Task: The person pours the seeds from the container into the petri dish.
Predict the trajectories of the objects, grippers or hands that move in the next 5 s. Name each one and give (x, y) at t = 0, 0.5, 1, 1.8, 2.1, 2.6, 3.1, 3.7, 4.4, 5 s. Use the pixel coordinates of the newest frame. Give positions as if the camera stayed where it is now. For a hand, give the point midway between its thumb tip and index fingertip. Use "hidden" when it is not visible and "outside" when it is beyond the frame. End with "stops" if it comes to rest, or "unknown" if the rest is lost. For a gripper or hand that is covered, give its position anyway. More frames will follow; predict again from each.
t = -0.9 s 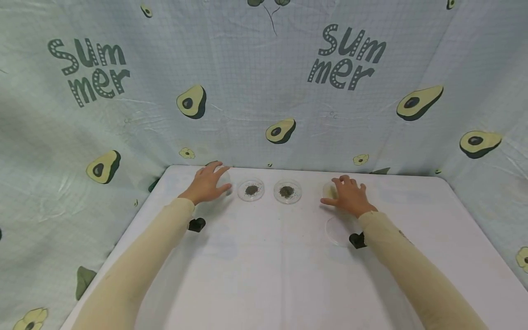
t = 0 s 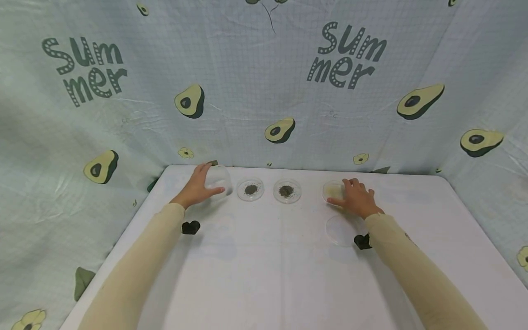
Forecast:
clear plastic container: (217, 182) (217, 181) (215, 179) (230, 168) (241, 167) (256, 166) (265, 167) (273, 168) (283, 170) (292, 170)
left hand: (214, 176) (209, 178) (206, 174) (222, 165) (233, 164) (249, 163) (258, 164) (265, 165) (275, 167) (283, 168)

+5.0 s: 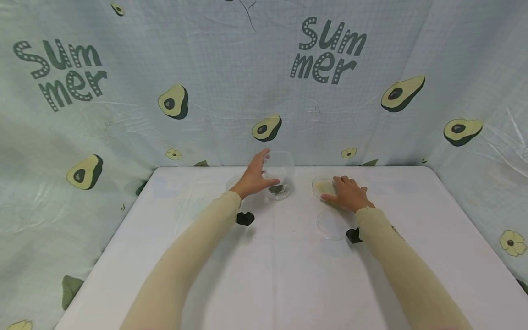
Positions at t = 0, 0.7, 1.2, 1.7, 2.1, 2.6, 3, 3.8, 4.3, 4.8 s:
clear plastic container: (280, 167) (291, 167) (300, 168) (305, 169) (305, 168) (304, 167) (307, 170) (313, 171) (316, 173) (320, 170)
left hand: (272, 165) (284, 164) (292, 165) (298, 166) (298, 165) (297, 165) (300, 168) (308, 170) (312, 170) (318, 167)

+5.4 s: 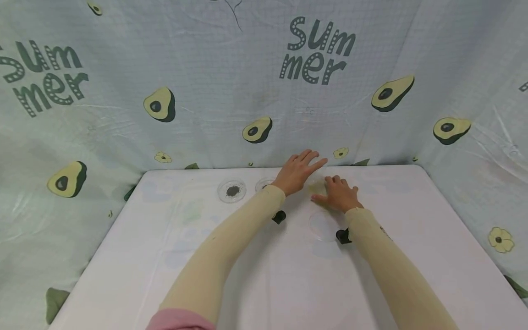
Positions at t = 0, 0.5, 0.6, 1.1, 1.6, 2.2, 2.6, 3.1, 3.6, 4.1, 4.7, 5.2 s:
clear plastic container: (314, 170) (316, 170) (316, 170) (317, 168) (317, 166) (305, 167) (289, 168) (275, 169) (269, 170) (264, 171) (255, 172) (246, 174)
left hand: (313, 167) (317, 169) (317, 169) (318, 169) (315, 168) (303, 164) (292, 165) (275, 165) (263, 166) (257, 168) (248, 171) (239, 173)

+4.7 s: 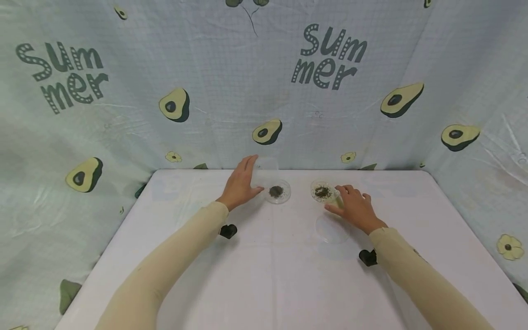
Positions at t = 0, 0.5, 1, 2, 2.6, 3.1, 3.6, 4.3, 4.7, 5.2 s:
clear plastic container: (264, 173) (255, 175) (245, 177) (222, 177) (212, 178) (210, 183) stops
clear petri dish lid: (331, 228) (331, 228) (331, 228) (331, 228) (331, 228) (332, 228) (332, 220) (335, 213) (332, 206) (328, 200)
left hand: (257, 172) (249, 174) (238, 176) (215, 176) (205, 177) (202, 180) (200, 182) (206, 175) stops
right hand: (328, 197) (327, 201) (327, 205) (328, 223) (328, 227) (328, 226) (330, 219) (333, 209) (331, 204) (326, 199)

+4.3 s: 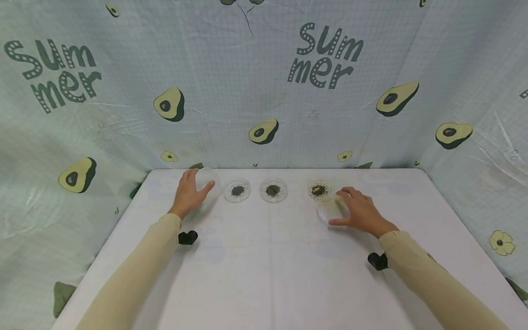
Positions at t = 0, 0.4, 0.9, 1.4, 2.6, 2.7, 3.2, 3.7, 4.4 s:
clear petri dish lid: (332, 212) (328, 205) (325, 199) (323, 196) (320, 192) (319, 192) (319, 190) (318, 189) (312, 189)
right hand: (330, 208) (328, 202) (323, 197) (322, 195) (318, 192) (318, 191) (318, 189) (316, 191) (310, 190)

